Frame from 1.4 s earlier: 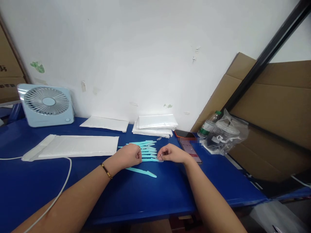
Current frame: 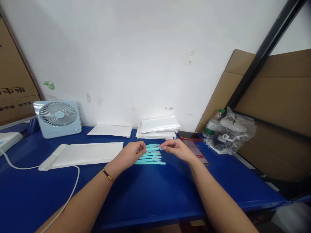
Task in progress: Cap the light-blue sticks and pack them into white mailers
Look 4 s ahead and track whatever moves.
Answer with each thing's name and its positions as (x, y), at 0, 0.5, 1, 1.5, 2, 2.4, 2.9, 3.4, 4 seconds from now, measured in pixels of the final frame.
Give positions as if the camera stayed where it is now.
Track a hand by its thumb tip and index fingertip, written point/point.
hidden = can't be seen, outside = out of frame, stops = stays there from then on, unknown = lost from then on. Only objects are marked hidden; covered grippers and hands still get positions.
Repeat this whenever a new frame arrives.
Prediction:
white padded mailer: (85, 155) (85, 155) (85, 155) (85, 155) (85, 155) (85, 155) (85, 155) (79, 158) (108, 169)
bunch of light-blue sticks: (150, 155) (150, 155) (150, 155) (151, 153) (154, 158) (157, 149) (174, 187) (170, 181) (170, 163)
left hand: (147, 150)/(145, 152) (148, 151)/(146, 153) (149, 151)/(147, 153) (147, 163)/(146, 146) (149, 162)/(150, 156) (161, 148)/(158, 147) (162, 161)/(162, 162) (134, 155)/(126, 133) (111, 204)/(111, 168)
right hand: (163, 149)/(159, 147) (161, 150)/(158, 149) (160, 151)/(156, 150) (158, 169)/(151, 142) (158, 161)/(156, 155) (147, 132)/(149, 137) (164, 185)/(159, 183) (159, 179)/(165, 184) (164, 169)/(172, 170)

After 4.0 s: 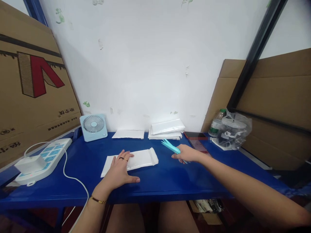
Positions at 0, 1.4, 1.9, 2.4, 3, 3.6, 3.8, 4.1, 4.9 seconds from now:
white padded mailer: (131, 161) (137, 163) (155, 149) (155, 142) (163, 159) (161, 165) (161, 164) (161, 164) (128, 122)
bunch of light-blue sticks: (174, 150) hidden (156, 128) (153, 114) hidden hidden hidden hidden hidden
left hand: (138, 180)/(134, 159) (161, 160)/(160, 150) (163, 140)/(159, 133) (150, 130)/(154, 123) (154, 167)/(156, 170) (158, 185)/(162, 180) (157, 185)/(161, 183) (157, 193)/(163, 187) (121, 131)/(114, 129)

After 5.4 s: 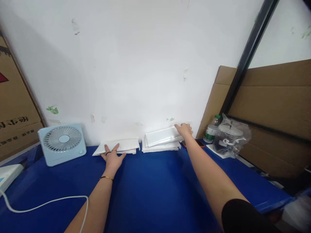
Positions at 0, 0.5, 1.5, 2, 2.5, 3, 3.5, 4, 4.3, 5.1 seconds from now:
white padded mailer: (164, 135) (158, 140) (144, 160) (115, 169) (94, 182) (85, 188) (83, 187) (81, 189) (82, 189) (84, 185)
bunch of light-blue sticks: hidden hidden (181, 167) (164, 168) (162, 168) (164, 168) (170, 169) (170, 169) (170, 169) (164, 174)
left hand: (125, 152)/(118, 145) (142, 152)/(129, 132) (132, 166)/(142, 152) (99, 178)/(116, 158) (88, 192)/(99, 160) (150, 169)/(146, 157) (114, 165)/(109, 159) (114, 164)/(106, 159) (114, 163)/(106, 159) (151, 158)/(149, 154)
right hand: (175, 125)/(180, 125) (173, 129)/(176, 128) (173, 154)/(172, 150) (159, 175)/(153, 163) (165, 174)/(157, 163) (167, 173)/(160, 159) (124, 197)/(126, 171) (123, 182)/(126, 177) (148, 170)/(148, 166) (170, 152)/(164, 154)

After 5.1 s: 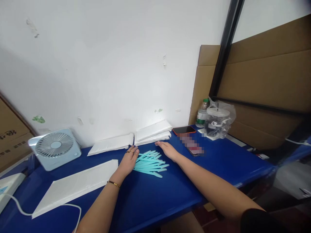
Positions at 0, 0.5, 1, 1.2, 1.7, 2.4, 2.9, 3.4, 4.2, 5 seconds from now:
light-blue stick: hidden (144, 157) (145, 147) (145, 149) (141, 151) (138, 150) stops
left hand: (139, 151)/(139, 148) (140, 159)/(140, 162) (133, 150)/(132, 154) (135, 153)/(134, 156) (134, 153)/(134, 156) (138, 157)/(136, 159) (141, 159)/(139, 161) (140, 159)/(137, 159) (144, 162)/(140, 163) (144, 164)/(141, 166)
right hand: (157, 143)/(153, 145) (152, 157)/(151, 155) (156, 145)/(156, 146) (157, 146)/(158, 146) (157, 145)/(158, 145) (157, 151)/(157, 151) (156, 155)/(157, 154) (159, 150)/(161, 149) (158, 158)/(159, 156) (161, 161)/(162, 159)

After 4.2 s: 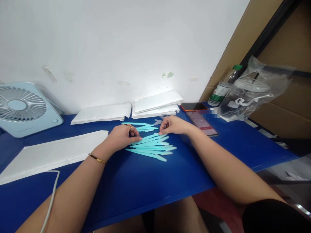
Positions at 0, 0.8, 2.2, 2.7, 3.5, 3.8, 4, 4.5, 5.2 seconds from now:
left hand: (142, 139)/(137, 139) (142, 141)/(138, 143) (143, 141)/(139, 143) (143, 142)/(140, 139) (139, 134)/(137, 136) (139, 135)/(137, 131) (145, 145)/(142, 145) (138, 134)/(134, 133) (143, 137)/(140, 138)
right hand: (160, 136)/(161, 133) (164, 139)/(164, 136) (163, 141)/(163, 138) (163, 125)/(163, 125) (164, 133)/(164, 133) (165, 124)/(164, 124) (165, 128)/(164, 128) (164, 129)/(164, 128) (164, 139)/(163, 137)

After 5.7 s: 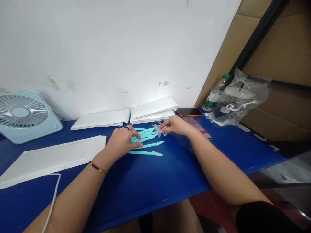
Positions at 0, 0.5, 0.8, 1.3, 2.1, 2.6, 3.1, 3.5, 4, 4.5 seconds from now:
clear plastic cap: hidden hidden hidden hidden (161, 132) (161, 130) (166, 141) (165, 143) (164, 144) (163, 146)
left hand: (142, 145)/(139, 139) (140, 141)/(137, 142) (133, 131)/(133, 133) (134, 130)/(135, 134) (146, 145)/(145, 145) (146, 147)/(146, 142) (144, 148)/(144, 150) (138, 146)/(138, 152) (139, 147)/(137, 152) (145, 149)/(144, 152)
right hand: (162, 132)/(161, 130) (156, 140)/(154, 139) (162, 123)/(156, 120) (159, 120)/(157, 121) (163, 133)/(160, 131) (166, 133)/(162, 133) (173, 142)/(169, 143) (171, 143)/(167, 144) (170, 144)/(167, 146) (165, 142)/(163, 144)

